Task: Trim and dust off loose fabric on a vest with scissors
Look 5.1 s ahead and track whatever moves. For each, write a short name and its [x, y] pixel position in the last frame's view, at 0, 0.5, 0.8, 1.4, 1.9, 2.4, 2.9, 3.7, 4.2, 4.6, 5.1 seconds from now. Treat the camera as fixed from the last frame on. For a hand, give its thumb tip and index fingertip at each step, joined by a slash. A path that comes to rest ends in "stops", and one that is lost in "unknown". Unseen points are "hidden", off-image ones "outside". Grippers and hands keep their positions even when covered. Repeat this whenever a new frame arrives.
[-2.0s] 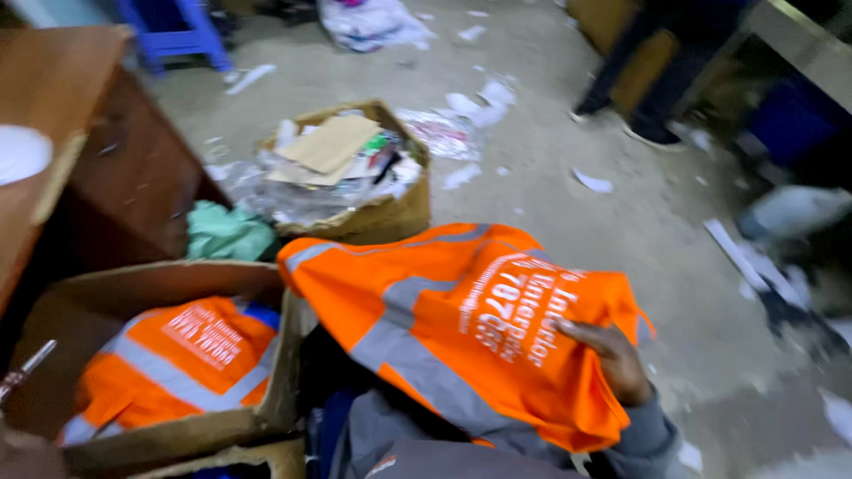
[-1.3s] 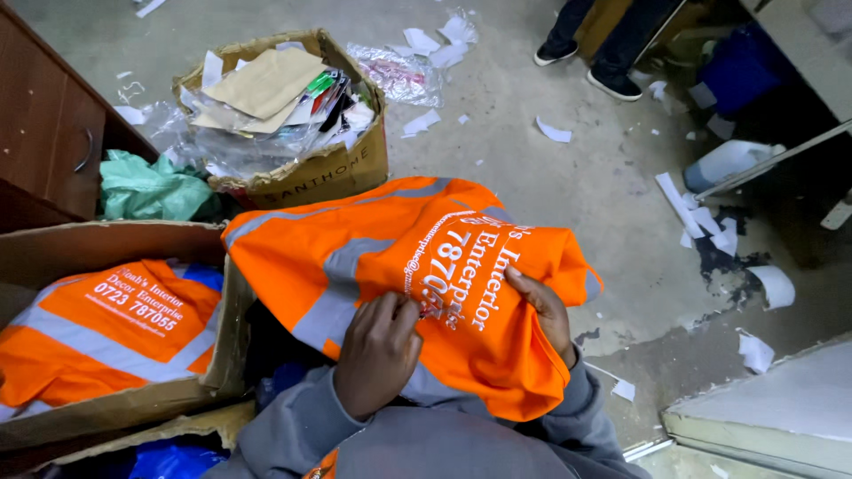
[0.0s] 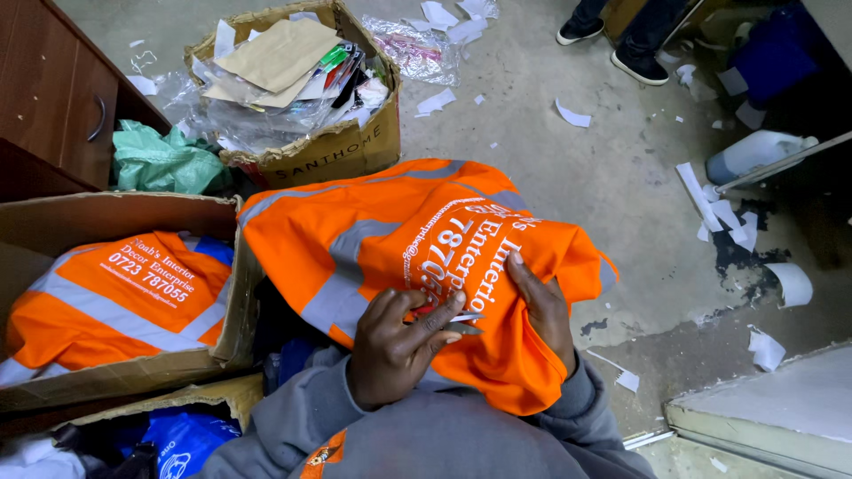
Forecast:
small thread snip scissors: [451, 321] [453, 311] [449, 303] [448, 305] [449, 305] [449, 302] [449, 305] [461, 311] [457, 306] stops
left hand: [458, 334]/[458, 297] [454, 319]/[458, 290] [451, 318]/[452, 280] [451, 319]/[455, 282] [453, 318]/[460, 283] [452, 315]/[454, 282] [450, 313]/[453, 282] [460, 327]/[461, 289] [455, 319]/[461, 289] stops
right hand: [482, 324]/[512, 260] [511, 259]/[490, 236] [507, 262]/[491, 239] [508, 263]/[491, 243] [509, 255]/[496, 250] [512, 261]/[498, 248] [502, 262]/[497, 253] [495, 279]/[492, 252] [492, 280]/[487, 250] [495, 279]/[488, 251] [499, 276]/[487, 251]

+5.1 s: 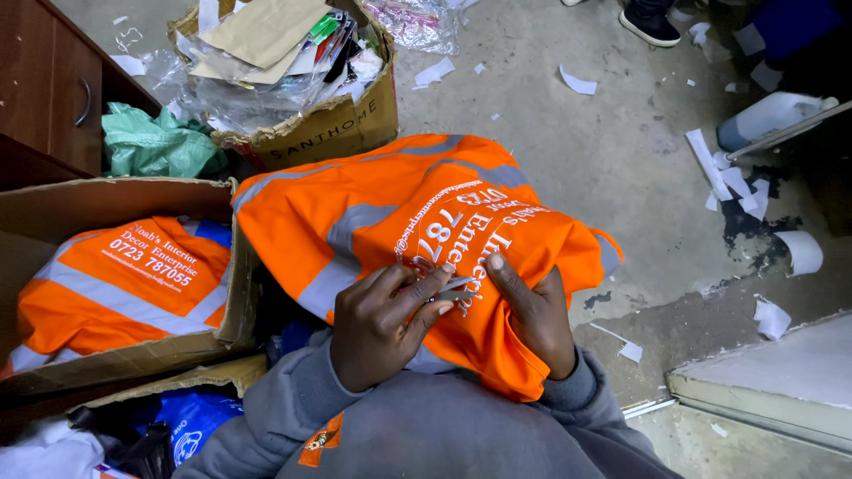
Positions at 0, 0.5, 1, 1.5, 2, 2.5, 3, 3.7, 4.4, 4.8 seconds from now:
small thread snip scissors: [446, 289] [449, 290] [450, 291] [451, 289] [444, 282] [447, 284] [448, 278] [452, 279] [466, 283] [456, 280]
left hand: [449, 299]/[451, 267] [448, 301]/[452, 270] [448, 297]/[451, 273] [448, 295]/[453, 270] [447, 294]/[447, 262] [449, 293]/[448, 267] [448, 286]/[450, 259] [456, 291]/[455, 260] [470, 297]/[471, 269] [459, 289]/[466, 257]
right hand: [490, 260]/[478, 233] [491, 260]/[478, 237] [493, 254]/[476, 235] [501, 252]/[481, 236] [499, 258]/[476, 245] [500, 253]/[474, 245] [503, 248]/[473, 244] [527, 237]/[492, 227] [514, 235]/[494, 253] [519, 238]/[500, 258]

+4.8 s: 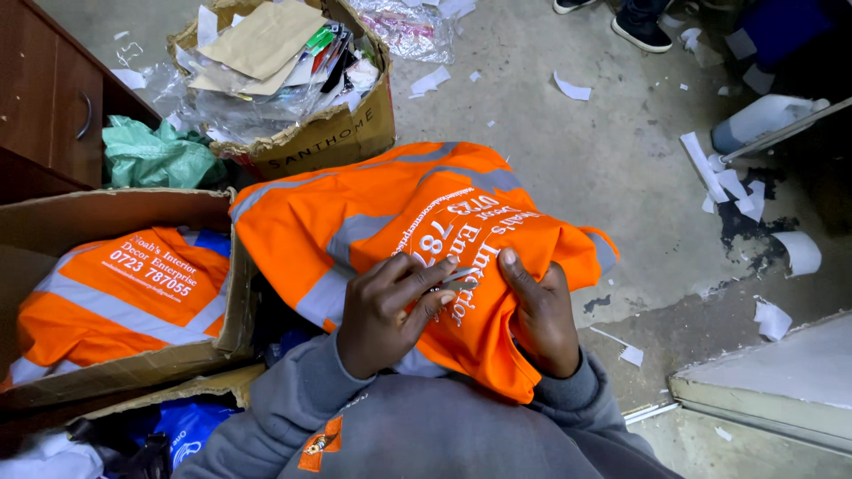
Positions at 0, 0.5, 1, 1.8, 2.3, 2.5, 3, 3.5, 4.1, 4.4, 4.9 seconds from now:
small thread snip scissors: [449, 281] [453, 281] [455, 278] [452, 270] [450, 267] [447, 270] [452, 270] [456, 269] [434, 298] [442, 274] [444, 270]
left hand: [452, 290]/[458, 258] [453, 291]/[459, 262] [452, 285]/[459, 261] [455, 283]/[459, 251] [451, 278]/[455, 253] [448, 281]/[453, 257] [451, 279]/[456, 254] [456, 277]/[461, 255] [432, 317]/[428, 272] [444, 287]/[442, 254] [445, 277]/[451, 247]
right hand: [508, 238]/[491, 258] [505, 237]/[488, 255] [499, 239]/[482, 255] [500, 249]/[497, 254] [499, 249]/[493, 252] [498, 250]/[492, 255] [491, 252]/[481, 257] [534, 235]/[493, 232] [507, 277]/[514, 183] [501, 242]/[493, 200] [507, 237]/[497, 207]

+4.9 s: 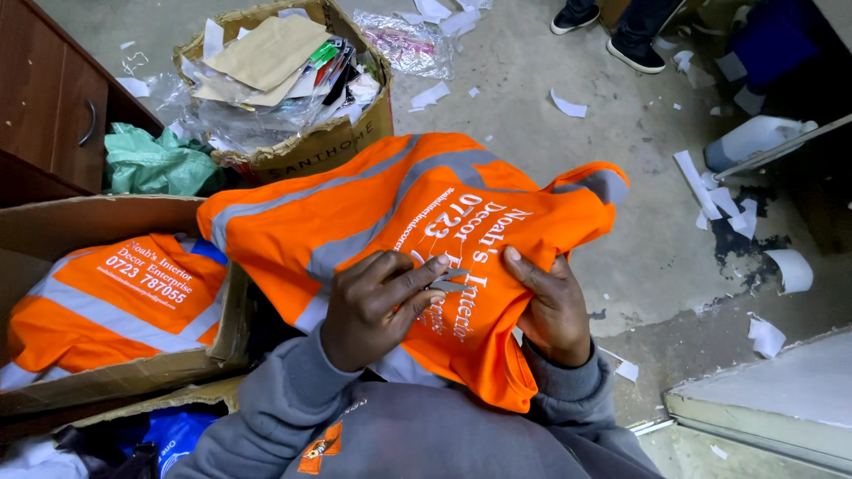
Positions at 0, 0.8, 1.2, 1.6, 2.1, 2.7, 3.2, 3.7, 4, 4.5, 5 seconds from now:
small thread snip scissors: [442, 279] [446, 275] [447, 276] [448, 279] [456, 283] [456, 285] [460, 282] [459, 294] [460, 283] stops
left hand: [442, 287]/[449, 257] [444, 283]/[447, 260] [443, 282]/[449, 260] [448, 287]/[452, 257] [455, 295]/[467, 265] [448, 287]/[457, 272] [455, 289]/[465, 267] [462, 303]/[467, 275] [463, 296]/[469, 264] [460, 295]/[470, 266] [461, 287]/[467, 261]
right hand: [504, 248]/[494, 219] [481, 267]/[488, 225] [479, 268]/[484, 228] [491, 267]/[490, 234] [494, 279]/[499, 241] [494, 283]/[500, 235] [495, 281]/[502, 234] [506, 274]/[507, 250] [511, 266]/[509, 246] [512, 264]/[510, 242] [504, 268]/[503, 240]

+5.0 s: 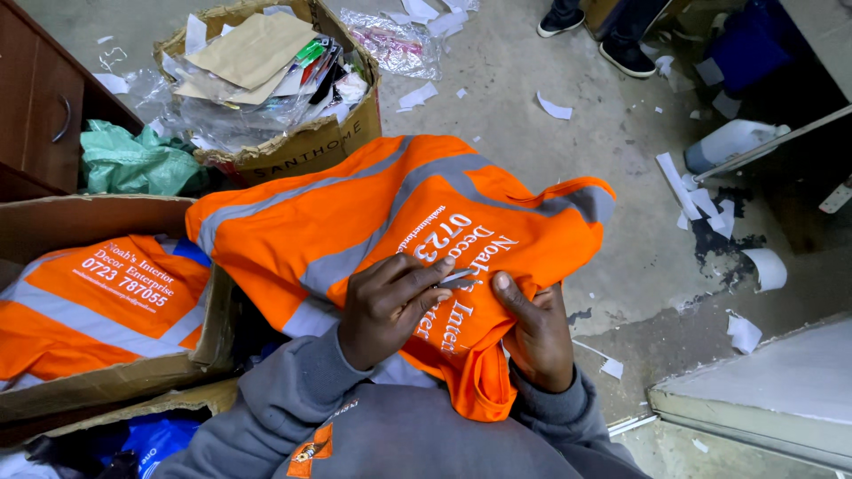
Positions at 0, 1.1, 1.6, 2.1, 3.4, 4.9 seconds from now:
small thread snip scissors: [450, 279] [447, 285] [447, 286] [446, 282] [453, 280] [430, 279]
left hand: [450, 287]/[456, 262] [453, 299]/[456, 262] [447, 299]/[449, 261] [443, 293]/[449, 262] [448, 289]/[452, 262] [423, 283]/[425, 268]
right hand: [493, 268]/[491, 240] [504, 258]/[504, 232] [490, 264]/[482, 245] [492, 268]/[492, 239] [484, 278]/[480, 261] [520, 286]/[503, 245]

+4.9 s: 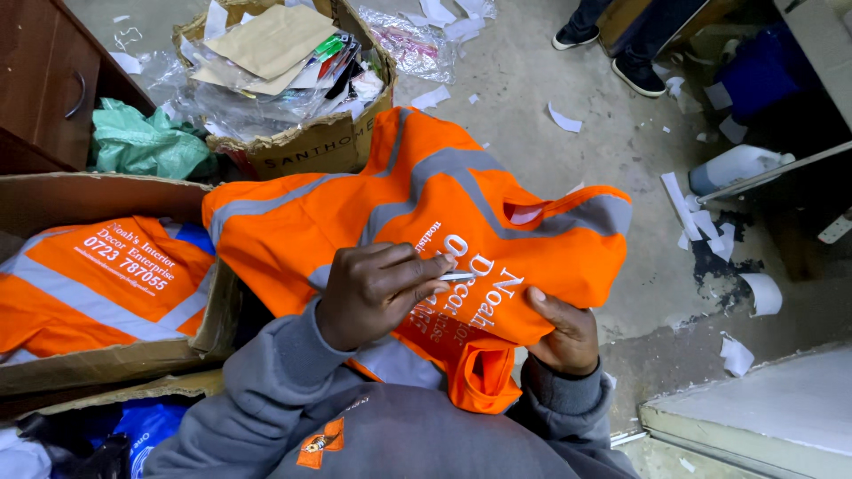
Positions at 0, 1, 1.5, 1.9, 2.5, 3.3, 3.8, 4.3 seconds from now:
small thread snip scissors: [453, 277] [430, 275] [436, 276] [433, 271] [402, 264] [451, 267] [449, 272] [452, 264]
left hand: [445, 280]/[448, 266] [430, 283]/[436, 253] [433, 280]/[443, 257] [435, 281]/[438, 246] [424, 269]/[423, 238] [456, 278]/[452, 252] [445, 279]/[447, 256] [450, 273]/[450, 249]
right hand: [537, 290]/[523, 248] [542, 275]/[508, 248] [548, 276]/[514, 250] [551, 282]/[521, 253] [491, 327]/[470, 255] [489, 286]/[496, 246] [477, 296]/[486, 257] [474, 300]/[482, 267]

